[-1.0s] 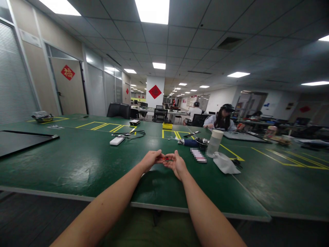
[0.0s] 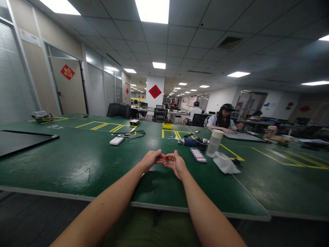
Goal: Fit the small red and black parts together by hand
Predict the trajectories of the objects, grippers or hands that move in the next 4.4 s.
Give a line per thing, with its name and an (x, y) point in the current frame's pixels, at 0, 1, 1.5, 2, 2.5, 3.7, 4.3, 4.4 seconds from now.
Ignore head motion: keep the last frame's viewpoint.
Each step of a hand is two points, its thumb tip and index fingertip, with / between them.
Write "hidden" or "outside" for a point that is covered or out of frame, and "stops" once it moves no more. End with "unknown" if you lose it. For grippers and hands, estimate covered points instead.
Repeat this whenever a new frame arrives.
left hand: (162, 150)/(165, 157) (162, 151)/(165, 157) (162, 151)/(165, 157) (163, 152)/(165, 157) (164, 160)/(164, 159) (161, 151)/(164, 156) stops
right hand: (176, 151)/(167, 156) (175, 151)/(168, 156) (170, 159)/(167, 156) (168, 160)/(166, 156) (166, 160)/(166, 157) (169, 157)/(168, 156) (171, 154)/(168, 156) (171, 154)/(168, 156)

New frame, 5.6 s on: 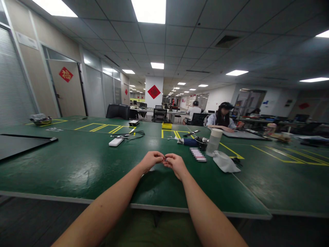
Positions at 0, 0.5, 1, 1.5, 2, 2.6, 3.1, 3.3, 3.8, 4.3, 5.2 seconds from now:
left hand: (164, 160)/(165, 159) (162, 154)/(164, 157) (158, 149)/(163, 156) (158, 149)/(164, 156) (158, 149)/(164, 155) (163, 156)/(164, 155) (162, 158)/(164, 156) (162, 158)/(164, 156) (160, 151)/(164, 155) (158, 149)/(163, 154) (163, 161)/(164, 158)
right hand: (167, 159)/(166, 156) (171, 152)/(167, 155) (179, 150)/(168, 155) (178, 150)/(168, 155) (177, 150)/(168, 155) (169, 155)/(167, 156) (166, 159)/(166, 155) (166, 159)/(166, 155) (175, 150)/(167, 155) (178, 150)/(167, 155) (164, 162)/(164, 158)

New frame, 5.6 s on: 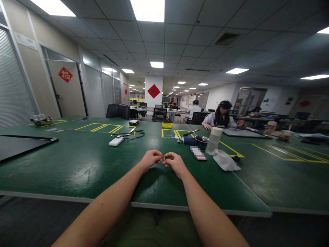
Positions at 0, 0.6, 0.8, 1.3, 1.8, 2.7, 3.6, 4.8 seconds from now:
left hand: (162, 159)/(163, 157) (157, 147)/(162, 153) (157, 147)/(163, 153) (156, 147)/(163, 152) (157, 147)/(164, 152) (157, 147)/(164, 153) (157, 147)/(164, 153) (173, 168)/(172, 171)
right hand: (165, 161)/(165, 157) (177, 149)/(167, 155) (179, 148)/(167, 154) (181, 148)/(168, 153) (183, 148)/(169, 152) (181, 148)/(168, 153) (180, 148)/(169, 153) (178, 149)/(173, 152)

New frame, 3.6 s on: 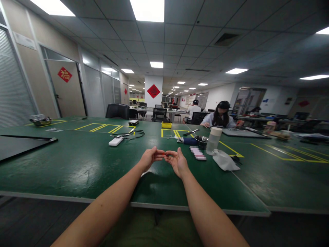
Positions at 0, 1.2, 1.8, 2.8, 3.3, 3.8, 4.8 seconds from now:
left hand: (157, 147)/(164, 153) (173, 168)/(172, 171) (123, 165)/(118, 169) (68, 164)/(59, 167) (69, 161)/(61, 167) (145, 161)/(144, 161) (159, 165)/(164, 163)
right hand: (180, 148)/(168, 153) (177, 149)/(172, 152) (174, 150)/(169, 154) (173, 151)/(166, 157) (173, 151)/(166, 157) (171, 151)/(166, 157) (170, 162)/(168, 163)

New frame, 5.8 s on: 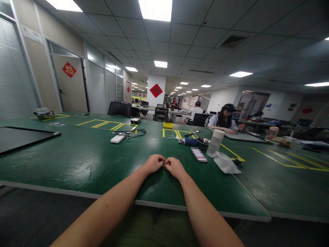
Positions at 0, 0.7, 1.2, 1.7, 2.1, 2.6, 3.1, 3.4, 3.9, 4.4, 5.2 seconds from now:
left hand: (161, 164)/(166, 163) (161, 160)/(165, 158) (162, 160)/(163, 157) (165, 162)/(164, 158) (165, 160)/(164, 157) (165, 159)/(164, 156) (165, 160)/(165, 157) (165, 160)/(166, 157) (165, 158)/(166, 153) (164, 155)/(164, 152) (162, 153)/(163, 156)
right hand: (167, 166)/(166, 166) (167, 162)/(165, 161) (167, 161)/(166, 159) (165, 162)/(165, 159) (165, 161)/(166, 159) (166, 160)/(166, 158) (166, 160)/(165, 159) (166, 160)/(166, 158) (166, 160)/(165, 154) (166, 160)/(165, 154) (165, 163)/(163, 157)

